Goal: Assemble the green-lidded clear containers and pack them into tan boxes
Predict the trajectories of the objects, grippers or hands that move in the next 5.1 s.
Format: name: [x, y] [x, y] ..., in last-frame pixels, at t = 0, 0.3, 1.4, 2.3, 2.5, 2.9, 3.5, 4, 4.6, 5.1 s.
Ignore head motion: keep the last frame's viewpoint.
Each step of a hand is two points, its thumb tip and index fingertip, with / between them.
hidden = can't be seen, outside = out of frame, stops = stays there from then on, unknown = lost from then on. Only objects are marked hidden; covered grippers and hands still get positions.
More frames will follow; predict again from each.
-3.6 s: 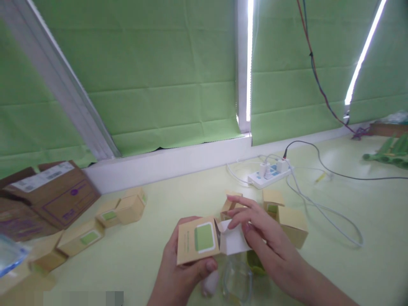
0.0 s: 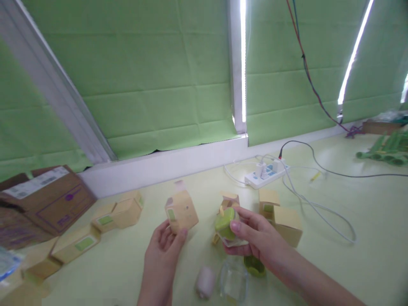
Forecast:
tan box with green label: [182, 211] [187, 230] [185, 227] stops
green lid: [226, 223] [228, 228] [184, 236] [219, 243] [221, 237] [219, 246] [217, 248] [213, 253] [216, 248] [214, 243]
clear container: [234, 240] [226, 243] [221, 251] hidden hidden hidden hidden hidden hidden hidden
white rounded insert: hidden hidden [195, 237] [230, 244] [232, 240] [229, 244] [229, 250] [226, 256] [228, 250] [244, 221]
yellow loop: [222, 212] [230, 222] [176, 229] [204, 237] [207, 241] [205, 250] hidden hidden hidden [212, 244]
left hand: [185, 227]/[177, 220] [196, 233]/[172, 217] [176, 225]/[182, 236] [210, 233]/[211, 241] [216, 245]/[208, 224] [219, 251]/[224, 239] [223, 258]/[223, 235] [215, 257]/[220, 237] [214, 244]/[220, 233] [203, 228]/[212, 226]
right hand: [229, 224]/[222, 217] [224, 248]/[219, 219] [220, 273]/[212, 238] [220, 259]/[215, 224] [218, 260]/[216, 225] [219, 265]/[216, 230] [222, 263]/[219, 239] [224, 264]/[214, 243] [232, 262]/[224, 241] [244, 215]/[232, 217]

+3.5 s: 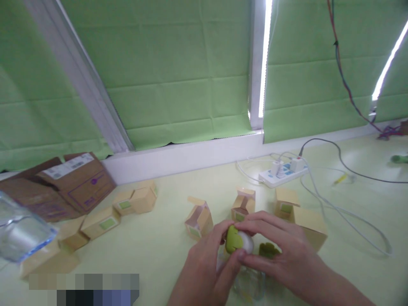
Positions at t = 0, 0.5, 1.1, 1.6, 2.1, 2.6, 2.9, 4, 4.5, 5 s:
green lid: [233, 240] [229, 244] [232, 240] [230, 235] [233, 239] [239, 244] [239, 242] [245, 235] [240, 237] [242, 240]
white rounded insert: [245, 243] [242, 249] [246, 243] [263, 216] [262, 246] [264, 247] [264, 246] [269, 239] [265, 242] [265, 240]
yellow loop: hidden hidden hidden [228, 235] [221, 244] [228, 245] [227, 245] [233, 233] [230, 232] [232, 238]
left hand: [239, 251]/[239, 228] [230, 249]/[235, 230] [230, 236]/[235, 226] [219, 219]/[227, 218] [235, 243]/[236, 225] [260, 273]/[245, 226] [260, 267]/[244, 225] [236, 234]/[237, 233] [232, 231]/[232, 229] [234, 238]/[235, 242]
right hand: [239, 255]/[235, 231] [240, 257]/[231, 235] [249, 255]/[242, 234] [264, 210]/[251, 211] [239, 249]/[236, 255] [246, 251]/[244, 260] [245, 251]/[245, 260] [241, 244]/[245, 247] [239, 248]/[245, 252] [238, 248]/[240, 248]

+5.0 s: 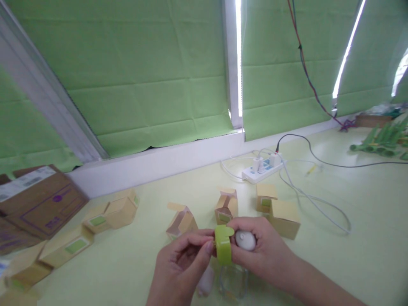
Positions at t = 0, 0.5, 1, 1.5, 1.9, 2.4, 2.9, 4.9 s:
tan box with green label: [285, 218] [285, 218] [285, 218] [285, 218] [285, 218] [285, 218] [285, 218] [263, 233]
green lid: [223, 244] [222, 240] [218, 240] [184, 230] [211, 259] [198, 258] [168, 263] [164, 295]
white rounded insert: [245, 241] [245, 241] [245, 245] [249, 231] [244, 235] [242, 235] [233, 234] [222, 253]
yellow loop: [213, 244] [210, 242] [208, 247] [224, 224] [220, 231] [218, 233] hidden hidden
left hand: [215, 244]/[216, 247] [225, 246]/[216, 227] [226, 250]/[213, 226] [182, 221]/[182, 214] [209, 237]/[206, 218] [213, 241]/[218, 243] [181, 231]/[184, 232] unknown
right hand: [220, 254]/[222, 253] [225, 249]/[226, 254] [225, 255]/[227, 257] [230, 233]/[233, 235] [228, 235]/[227, 237] [231, 237]/[232, 243] [229, 242]/[218, 230] [263, 239]/[255, 208]

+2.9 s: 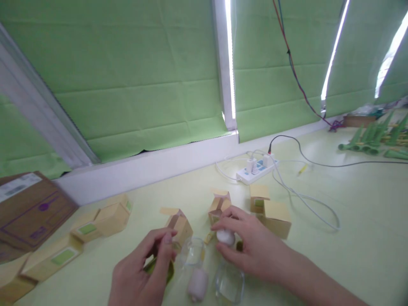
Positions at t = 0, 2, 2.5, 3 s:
tan box with green label: [277, 218] [255, 233] [225, 233] [216, 251]
green lid: [159, 270] [155, 305] stops
white rounded insert: [226, 237] [215, 257] hidden hidden
right hand: [222, 245]/[211, 234] [254, 241]/[247, 210] [228, 222]/[219, 211] [221, 224]/[207, 249]

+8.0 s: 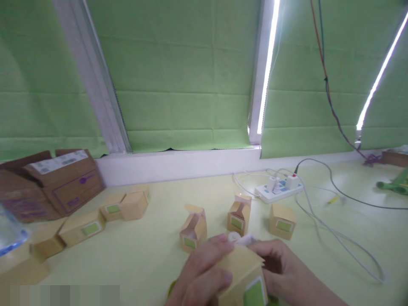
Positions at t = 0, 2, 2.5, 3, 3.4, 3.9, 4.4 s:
tan box with green label: [242, 276] [219, 240] [217, 245] [156, 228] [157, 218] [166, 229] [167, 234]
green lid: hidden hidden hidden [250, 233] [249, 234] [244, 235] [235, 266]
clear container: hidden [254, 246] [259, 247] [268, 236] [263, 234] [260, 237] [253, 269]
white rounded insert: hidden hidden hidden [265, 233] [261, 227] [256, 232] [251, 268]
yellow loop: hidden hidden hidden [239, 234] [242, 243] [235, 235] [224, 256]
right hand: [244, 276]/[229, 272] [251, 257]/[233, 223] [249, 269]/[237, 231] [261, 247]/[256, 222] [258, 234]/[252, 219] [252, 242]/[243, 221] [240, 302]/[228, 246]

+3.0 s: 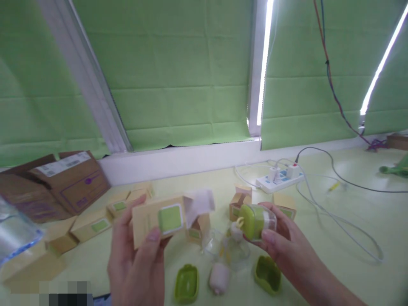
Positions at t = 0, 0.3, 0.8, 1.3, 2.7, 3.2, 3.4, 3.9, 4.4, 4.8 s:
tan box with green label: [159, 221] [160, 212] [170, 222] [171, 227] stops
green lid: [250, 222] [249, 223] [244, 224] [236, 252] [224, 248] [230, 248] [226, 246] [230, 253] [230, 259] [227, 264]
clear container: [266, 223] [262, 222] [259, 224] [252, 254] [258, 250] stops
white rounded insert: [265, 221] [261, 216] [256, 221] [251, 253] [235, 251] [243, 251] [238, 250] [244, 259] [244, 271] [241, 275]
yellow loop: [240, 223] [243, 231] [235, 224] [225, 243] hidden [218, 243] [215, 245] hidden hidden hidden
left hand: [157, 219]/[148, 201] [170, 216]/[148, 219] [182, 221]/[152, 206] unknown
right hand: [260, 233]/[256, 211] [258, 222]/[252, 209] [252, 229]/[244, 210] [241, 283]/[229, 235] [251, 253]/[245, 227] [244, 268]/[238, 236] [243, 268]/[237, 238] [242, 289]/[236, 244] [244, 301]/[234, 259] [239, 302]/[235, 264]

